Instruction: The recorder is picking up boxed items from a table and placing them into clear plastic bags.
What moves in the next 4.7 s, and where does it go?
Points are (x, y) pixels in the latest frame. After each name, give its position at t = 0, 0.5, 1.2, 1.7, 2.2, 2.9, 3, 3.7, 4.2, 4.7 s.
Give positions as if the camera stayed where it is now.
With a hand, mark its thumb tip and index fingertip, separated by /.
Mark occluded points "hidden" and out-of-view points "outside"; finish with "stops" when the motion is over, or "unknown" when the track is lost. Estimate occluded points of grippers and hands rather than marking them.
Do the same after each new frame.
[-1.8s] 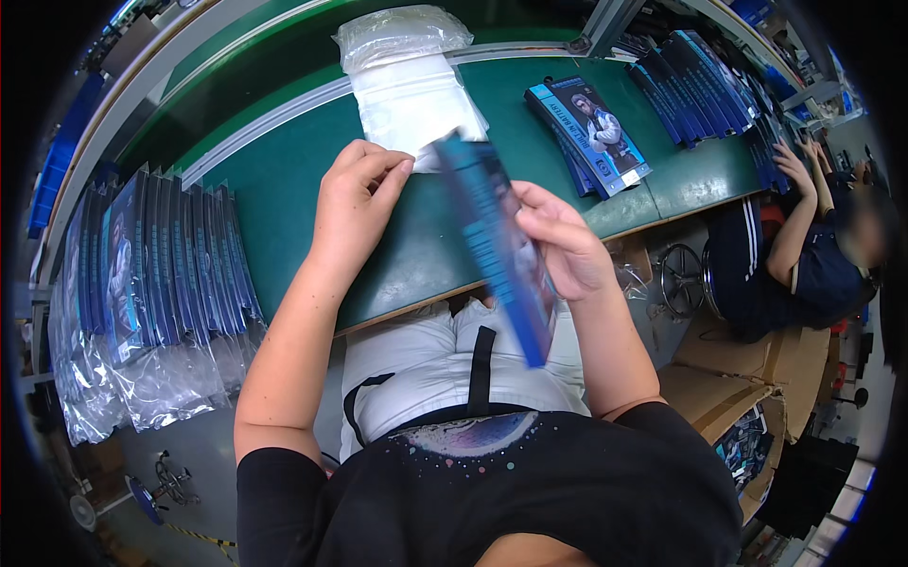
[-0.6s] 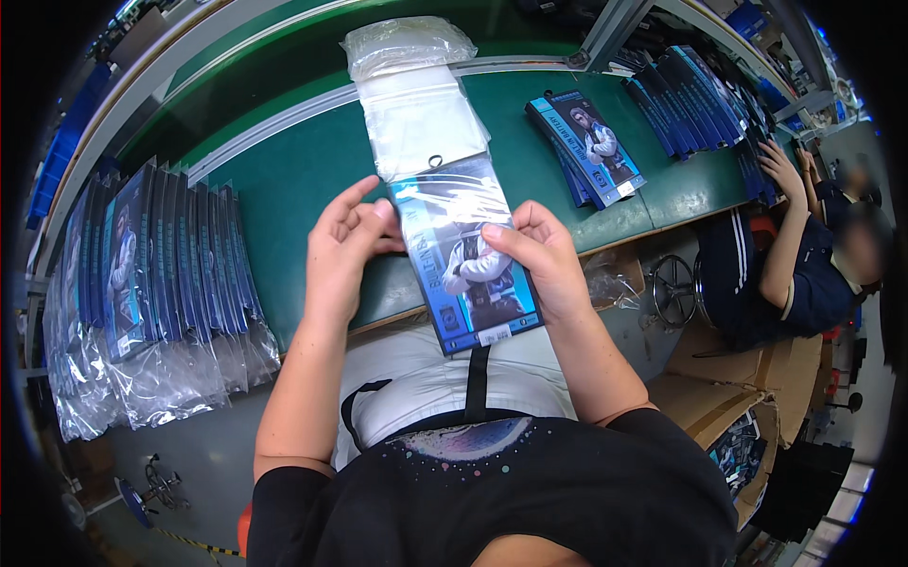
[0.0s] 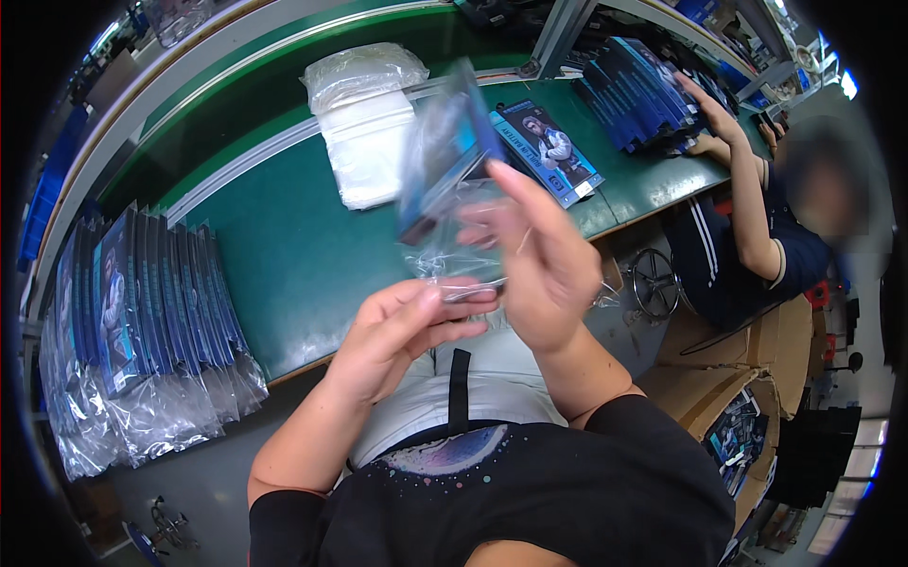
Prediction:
blue battery box: (447, 153) (261, 207) (99, 291) (99, 291) (99, 291) (99, 291) (99, 291) (99, 291) (99, 291) hidden
clear plastic bag: (448, 191) (258, 226) (100, 321) (100, 321) (100, 321) (100, 321) (100, 321) (100, 321) (100, 321) hidden
blue battery box: (550, 150) (550, 150) (515, 161) (534, 181) (426, 281) (409, 248) (404, 258) (345, 211) (434, 244) (92, 292)
clear plastic bag: (372, 149) (372, 149) (372, 149) (385, 144) (383, 144) (384, 141) (388, 143) (344, 190) (432, 256) (89, 324)
left hand: (431, 283)/(471, 277) (218, 351)/(188, 248) (336, 237)/(341, 202) (362, 200)/(371, 186) (364, 197)/(367, 187) (337, 201)/(343, 192) (334, 208)/(340, 197) (330, 208)/(354, 197) (318, 285)/(346, 232) (114, 344)/(85, 304)
right hand: (475, 240)/(502, 158) (442, 274)/(435, 192) (495, 189)/(542, 136) (570, 141)/(482, 159) (432, 233)/(398, 206) (414, 219)/(421, 179) (409, 227)/(410, 196) (392, 297)/(402, 159) (359, 386)/(332, 314) (488, 185)/(544, 149)

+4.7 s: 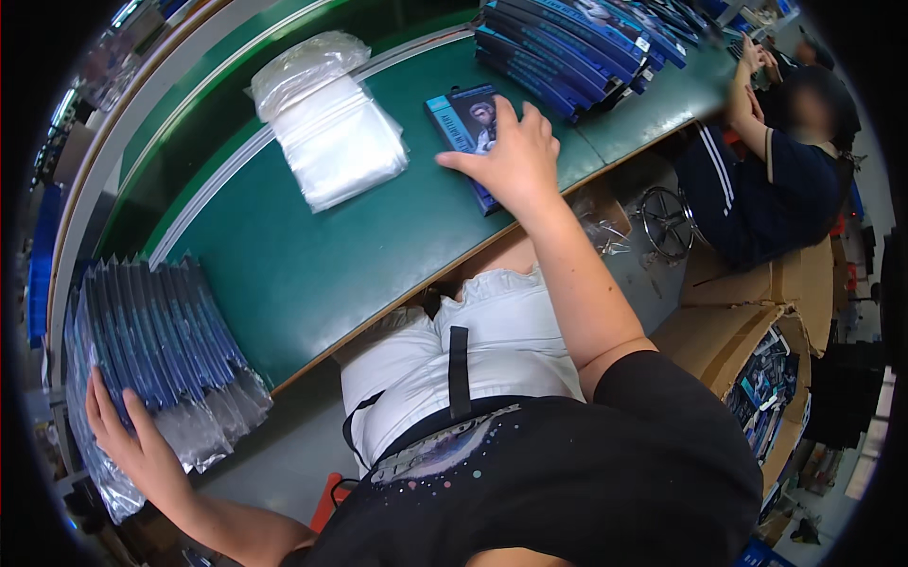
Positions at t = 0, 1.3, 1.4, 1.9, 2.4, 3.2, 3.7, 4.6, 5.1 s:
blue battery box: (475, 142) (421, 244) (419, 241) (381, 214) (325, 194) (70, 329) hidden hidden hidden
clear plastic bag: (340, 146) (332, 141) (330, 139) (342, 147) (304, 162) (71, 351) hidden hidden hidden
blue battery box: hidden hidden hidden hidden hidden hidden (484, 51) (447, 225) (422, 248)
left hand: (125, 393)/(94, 366) (313, 200)/(319, 194) (316, 205)/(321, 195) (314, 210)/(302, 187) (309, 196)/(333, 177) (121, 454)/(105, 432) (123, 346)/(85, 310) (338, 203)/(336, 193) (321, 194)/(323, 190)
right hand: (451, 152)/(503, 102) (412, 207)/(390, 176) (413, 202)/(393, 173) (392, 181)/(414, 177) (391, 266)/(383, 145) (492, 4)/outside (504, 99)/(509, 19) (463, 178)/(428, 168) (415, 202)/(387, 184)

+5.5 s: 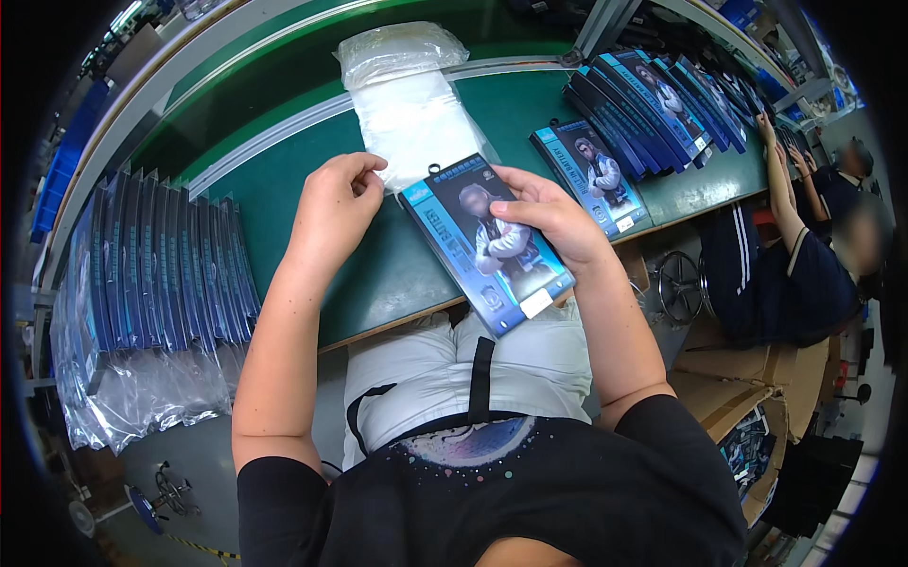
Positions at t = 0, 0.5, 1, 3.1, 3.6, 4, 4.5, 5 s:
blue battery box: (485, 244) (505, 278) (470, 285) (410, 288) (293, 249) (274, 246) (261, 238) (227, 248)
clear plastic bag: (420, 135) (418, 140) (419, 136) (437, 289) (303, 266) (281, 256) (266, 247) (229, 260)
left hand: (378, 180)/(378, 169) (391, 196)/(401, 178) (392, 178)/(400, 166) (424, 269)/(437, 207) (349, 286)/(316, 231) (334, 264)/(291, 227) (316, 253)/(277, 219) (270, 261)/(236, 230)
right hand: (494, 207)/(474, 175) (521, 236)/(482, 222) (485, 230)/(439, 204) (440, 357)/(426, 257) (476, 277)/(467, 248) (482, 270)/(474, 250) (483, 260)/(478, 244) (479, 260)/(472, 248)

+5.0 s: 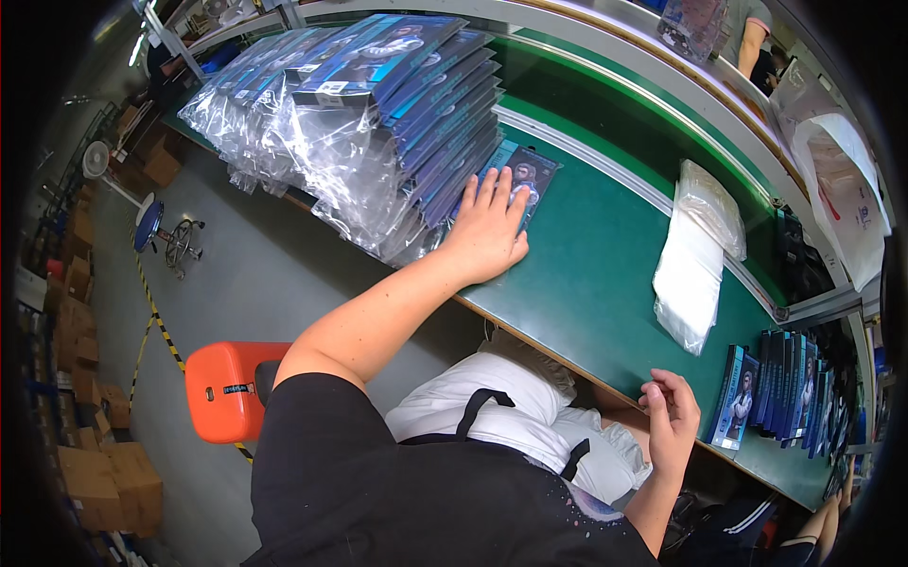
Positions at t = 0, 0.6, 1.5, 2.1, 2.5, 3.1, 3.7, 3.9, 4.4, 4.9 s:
blue battery box: (511, 191) (491, 186) (479, 192) stops
clear plastic bag: (506, 201) (482, 194) (475, 212) stops
blue battery box: (735, 397) (735, 397) (719, 396) (658, 378) (662, 382) (654, 366) (657, 372) (656, 378) (648, 389) (689, 347)
clear plastic bag: (690, 281) (690, 281) (701, 289) (709, 285) (706, 285) (710, 296) (708, 292) (708, 293) (704, 306) (716, 324)
left hand: (520, 234)/(521, 186) (484, 218)/(490, 173) (648, 312)/(662, 310) (651, 300)/(661, 296) (639, 292)/(649, 291) (649, 276)/(649, 268) (655, 287)/(651, 291) (660, 289)/(656, 298) (662, 298)/(661, 309) (664, 316)/(671, 313)
right hand: (652, 390)/(653, 378) (664, 397)/(664, 386) (709, 393)/(746, 387) (688, 370)/(677, 327) (681, 372)/(683, 336) (673, 360)/(677, 344) (677, 369)/(689, 348) (676, 373)/(685, 348) (669, 375)/(673, 366) (640, 422)/(711, 346)

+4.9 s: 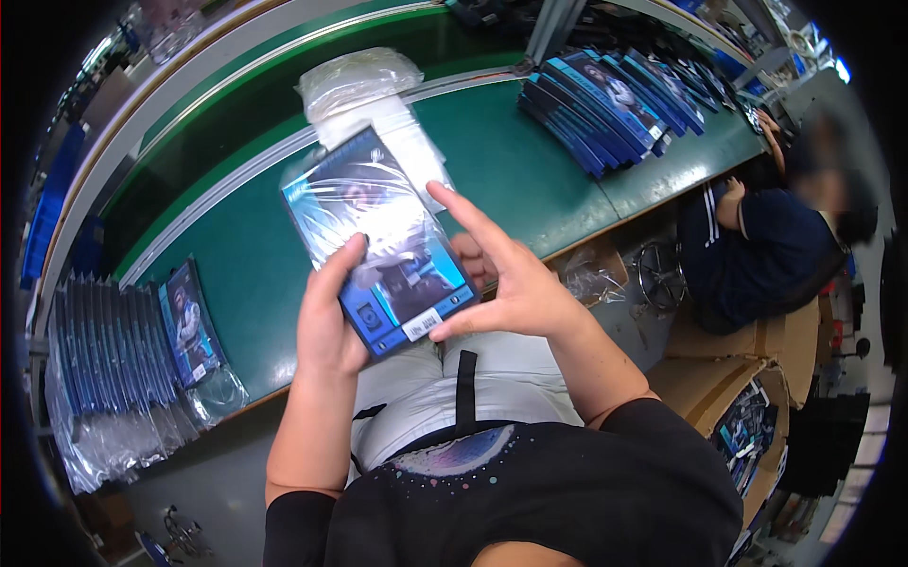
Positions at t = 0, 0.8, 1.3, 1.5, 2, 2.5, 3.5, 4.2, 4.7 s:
blue battery box: (380, 244) (439, 243) (404, 305) (398, 313) (189, 320) (185, 331) stops
clear plastic bag: (362, 206) (434, 260) (396, 315) (389, 323) (196, 336) (192, 349) stops
blue battery box: hidden (622, 95) (622, 95) (622, 95) (622, 95) (622, 95) (466, 286) (458, 257) (447, 259)
clear plastic bag: hidden (408, 157) (408, 157) (408, 157) (408, 157) (408, 157) (387, 162) (377, 156) (375, 161)
stack of blue battery boxes: (592, 113) (592, 113) (592, 113) (592, 113) (594, 114) (561, 113) stops
left hand: (352, 239)/(374, 216) (379, 323)/(391, 262) (336, 371)/(344, 310) (329, 377)/(336, 316) (211, 393)/(174, 334) (257, 324)/(228, 287) (373, 213)/(371, 207) (365, 210)/(364, 210) (359, 215)/(362, 189)
right hand: (442, 334)/(433, 195) (471, 298)/(464, 252) (466, 246)/(465, 246) (463, 257)/(464, 254) (651, 171)/(644, 170) (633, 140)/(655, 138) (487, 250)/(454, 231) (460, 230)/(437, 191) (456, 227)/(446, 195)

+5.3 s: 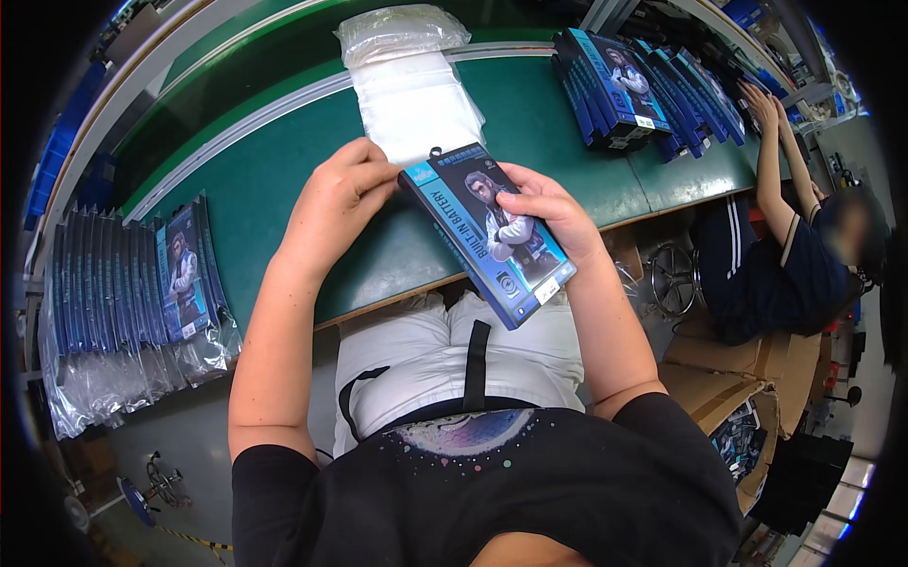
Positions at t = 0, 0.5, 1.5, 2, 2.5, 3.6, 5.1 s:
blue battery box: (488, 234) (484, 243) (460, 237) (428, 265) (555, 203) (181, 284) (181, 284)
clear plastic bag: (417, 113) (418, 115) (419, 117) (387, 195) (569, 239) (188, 305) (188, 305)
blue battery box: (621, 82) (621, 82) (621, 82) (621, 82) (621, 82) (568, 73) (461, 259)
clear plastic bag: hidden hidden hidden (417, 117) (417, 117) (417, 117) (433, 141)
left hand: (390, 187)/(399, 166) (389, 179)/(390, 161) (376, 186)/(385, 167) (393, 207)/(400, 197) (488, 294)/(512, 272) (384, 208)/(402, 177) (388, 227)/(398, 210)
right hand: (501, 200)/(474, 176) (497, 207)/(468, 178) (475, 209)/(481, 160) (449, 248)/(468, 243) (599, 238)/(633, 197) (550, 112)/(600, 70) (466, 220)/(474, 212)

